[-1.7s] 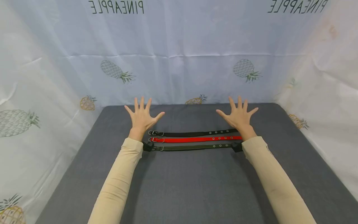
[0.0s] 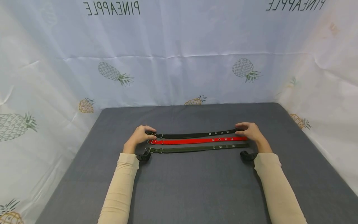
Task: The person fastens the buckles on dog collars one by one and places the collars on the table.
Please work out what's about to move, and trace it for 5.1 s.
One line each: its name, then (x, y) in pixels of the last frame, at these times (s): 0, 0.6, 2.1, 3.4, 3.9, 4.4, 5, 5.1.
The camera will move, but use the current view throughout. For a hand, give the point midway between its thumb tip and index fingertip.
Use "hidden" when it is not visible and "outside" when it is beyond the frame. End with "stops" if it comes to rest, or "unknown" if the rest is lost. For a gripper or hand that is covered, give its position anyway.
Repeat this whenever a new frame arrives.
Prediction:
black dog collar: (194, 135) (193, 134) (193, 120) (192, 127) (191, 130) (191, 142) (194, 149) (194, 149)
left hand: (155, 135) (155, 134) (150, 126) (160, 122) (167, 121) (174, 122) (178, 124) (178, 125)
right hand: (237, 130) (236, 131) (243, 121) (227, 116) (217, 116) (208, 122) (201, 125) (200, 126)

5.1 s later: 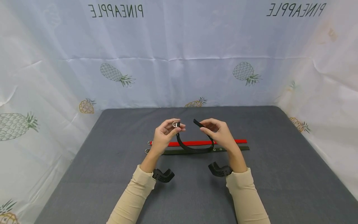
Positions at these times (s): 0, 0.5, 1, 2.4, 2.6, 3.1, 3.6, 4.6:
left hand: (180, 126) (181, 130) (184, 130) (189, 137) (189, 138) (189, 135) stops
right hand: (201, 127) (196, 130) (194, 132) (188, 133) stops

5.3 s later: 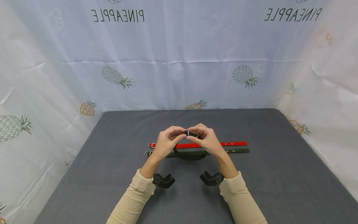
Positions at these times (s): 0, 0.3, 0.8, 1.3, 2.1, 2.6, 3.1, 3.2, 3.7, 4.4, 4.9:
left hand: (186, 136) (187, 136) (187, 136) (185, 135) (184, 133) (178, 129) (174, 127) (175, 127) (179, 127) (186, 135) (186, 135)

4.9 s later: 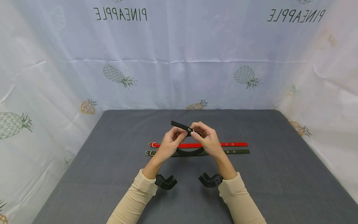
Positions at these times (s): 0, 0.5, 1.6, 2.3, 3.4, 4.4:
black dog collar: (190, 154) (189, 154) (189, 151) (189, 150) (188, 149) (187, 147)
right hand: (190, 132) (189, 133) (194, 134) (193, 133) (197, 128) (195, 133)

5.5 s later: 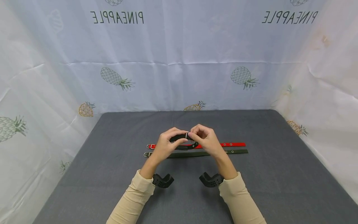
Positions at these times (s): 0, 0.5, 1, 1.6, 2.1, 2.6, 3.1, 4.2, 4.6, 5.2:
black dog collar: (185, 147) (184, 150) (185, 149) (183, 148) (184, 147) (186, 142) (197, 128) (219, 122) stops
left hand: (187, 139) (186, 137) (187, 138) (179, 130) (178, 129) (173, 127) (169, 124) (169, 131) (164, 130) (163, 130)
right hand: (191, 136) (191, 138) (190, 140) (193, 135) (196, 134) (198, 130) (205, 124) (226, 130) (226, 132) (224, 134)

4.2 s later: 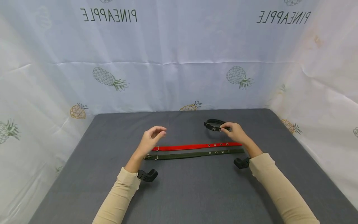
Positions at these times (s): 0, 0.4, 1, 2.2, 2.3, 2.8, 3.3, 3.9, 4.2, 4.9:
red dog collar: (192, 147) (192, 147) (192, 147) (192, 147) (192, 147) (192, 147) (196, 148) (196, 147) (196, 145) (196, 136)
left hand: (165, 133) (160, 131) (159, 132) (159, 134) (157, 136) (152, 146) (151, 150) (150, 147) (149, 145) (147, 138)
right hand: (222, 130) (222, 131) (220, 134) (228, 136) (229, 138) (233, 143) (233, 146) (234, 145) (234, 143) (237, 135)

